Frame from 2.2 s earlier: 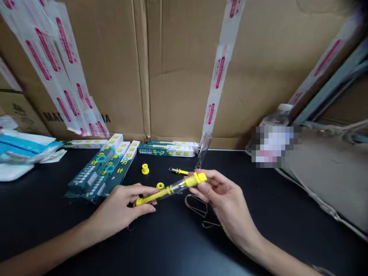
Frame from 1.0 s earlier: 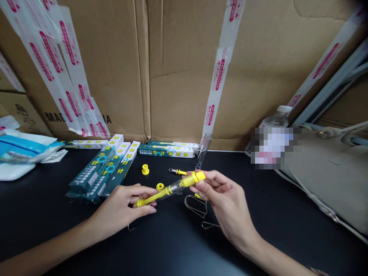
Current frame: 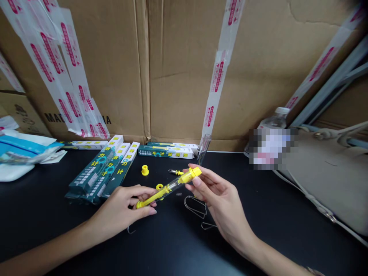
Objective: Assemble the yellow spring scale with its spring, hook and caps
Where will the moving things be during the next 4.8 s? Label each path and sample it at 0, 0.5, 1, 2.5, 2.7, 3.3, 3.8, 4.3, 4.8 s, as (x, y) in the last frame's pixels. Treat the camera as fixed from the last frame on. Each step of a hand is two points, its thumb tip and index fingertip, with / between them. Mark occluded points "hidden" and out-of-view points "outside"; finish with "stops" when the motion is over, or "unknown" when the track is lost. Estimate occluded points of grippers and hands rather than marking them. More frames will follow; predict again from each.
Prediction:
left hand: (157, 210)/(160, 196) (157, 210)/(160, 198) (158, 212)/(160, 198) (158, 212)/(159, 199) (157, 211)/(160, 199) (156, 202)/(159, 193) (147, 189)/(154, 187) (148, 189)/(153, 199) (148, 187)/(150, 203)
right hand: (192, 179)/(189, 166) (194, 179)/(188, 169) (192, 177)/(188, 167) (189, 183)/(191, 168) (190, 183)/(193, 172) (199, 177)/(193, 164) (200, 180)/(196, 172) (199, 180)/(194, 173) (198, 185)/(196, 179)

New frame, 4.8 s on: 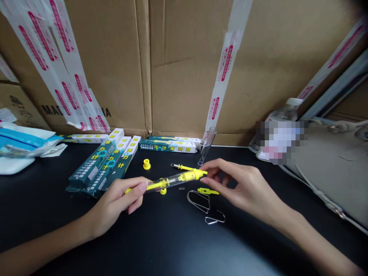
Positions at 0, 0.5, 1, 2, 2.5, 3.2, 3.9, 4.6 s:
yellow spring scale with clear tube: (166, 182) (161, 168) (162, 172) (163, 179) (165, 186) (166, 195) (176, 186) (165, 192)
U-shaped metal wire handle: (199, 199) (199, 199) (200, 202) (209, 174) (213, 173) (213, 174) (214, 178) (211, 170)
left hand: (149, 182)/(152, 197) (145, 172)/(156, 180) (148, 176)/(153, 189) (154, 184)/(155, 186) (157, 192)/(158, 191) (143, 178)/(141, 187) (187, 190)/(187, 178) (183, 192)/(185, 180)
right hand: (202, 180)/(200, 173) (203, 200)/(202, 198) (198, 194)/(196, 199) (208, 160)/(207, 177) (196, 177)/(218, 184) (195, 178)/(221, 186) (195, 183)/(225, 193) (215, 166)/(209, 180)

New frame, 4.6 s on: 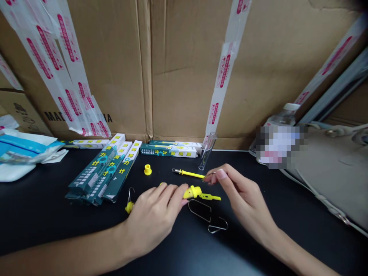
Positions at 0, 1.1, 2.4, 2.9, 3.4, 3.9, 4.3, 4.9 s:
yellow spring scale with clear tube: (167, 199) (163, 197) (159, 202) stops
U-shaped metal wire handle: (213, 176) (200, 198) (200, 199) (200, 203) (198, 204) (194, 205) (199, 201) (201, 202)
left hand: (185, 199)/(187, 186) (186, 200)/(184, 193) (190, 205)/(188, 186) (186, 204)/(187, 191) (185, 204)/(186, 192) (183, 202)/(185, 193) (188, 204)/(184, 196) (180, 201)/(186, 196)
right hand: (216, 172)/(211, 187) (197, 192)/(200, 192) (199, 194)/(198, 201) (202, 201)/(201, 213) (196, 193)/(194, 203) (190, 194)/(188, 194) (194, 193)/(196, 203) (199, 198)/(197, 202)

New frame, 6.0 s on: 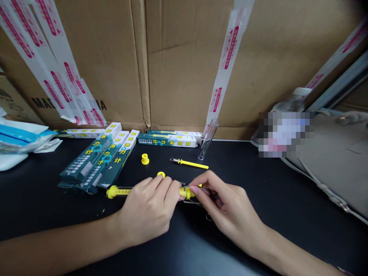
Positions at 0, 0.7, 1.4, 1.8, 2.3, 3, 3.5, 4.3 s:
yellow spring scale with clear tube: (152, 192) (154, 192) (156, 192) (157, 194) (157, 196) (159, 194) (157, 191) (160, 190)
U-shaped metal wire handle: (197, 195) (196, 196) (195, 192) (195, 192) (195, 191) (197, 191) (197, 186) (200, 204)
left hand: (177, 190)/(176, 191) (195, 207)/(180, 191) (189, 196)/(178, 194) (189, 195)/(178, 194) (190, 195)/(179, 195) (192, 196)/(178, 193) (185, 188)/(178, 191) (178, 186)/(181, 183)
right hand: (193, 190)/(191, 194) (200, 190)/(189, 199) (205, 190)/(190, 194) (204, 188)/(192, 194) (204, 186)/(193, 194) (202, 184)/(192, 191) (186, 198)/(184, 188) (188, 200)/(192, 200)

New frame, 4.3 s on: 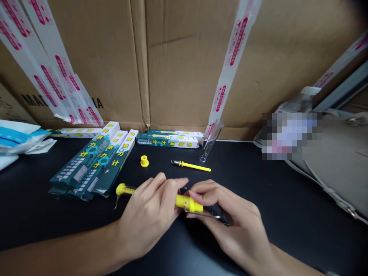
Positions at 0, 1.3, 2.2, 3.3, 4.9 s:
yellow spring scale with clear tube: (160, 198) (162, 210) (160, 203) (160, 191) hidden
U-shaped metal wire handle: (205, 214) (210, 210) (206, 206) (202, 196) hidden
left hand: (181, 193)/(184, 190) (198, 218)/(180, 215) (187, 201)/(181, 201) (179, 192)/(182, 184) unknown
right hand: (191, 209)/(196, 211) (201, 208)/(191, 202) (193, 213)/(187, 197) (189, 213)/(182, 185) unknown

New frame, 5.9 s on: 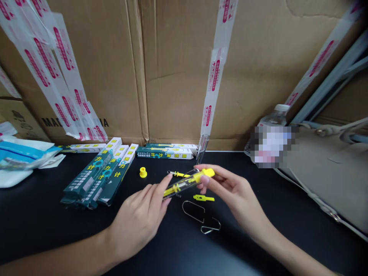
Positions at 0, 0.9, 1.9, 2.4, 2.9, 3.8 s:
yellow spring scale with clear tube: (177, 187) (185, 192) (178, 190) (184, 193) (194, 182) (197, 183)
U-shaped metal wire handle: (189, 180) (202, 179) (192, 180) (200, 185) (209, 177) (212, 172)
left hand: (168, 198)/(171, 178) (140, 185)/(138, 202) (160, 207)/(168, 194) (163, 213)/(171, 202) (161, 202)/(168, 196) (171, 157)/(172, 148)
right hand: (201, 178)/(194, 171) (208, 164)/(202, 170) (203, 171)/(196, 171) (192, 189)/(187, 177) (203, 177)/(196, 172) (207, 173)/(199, 169)

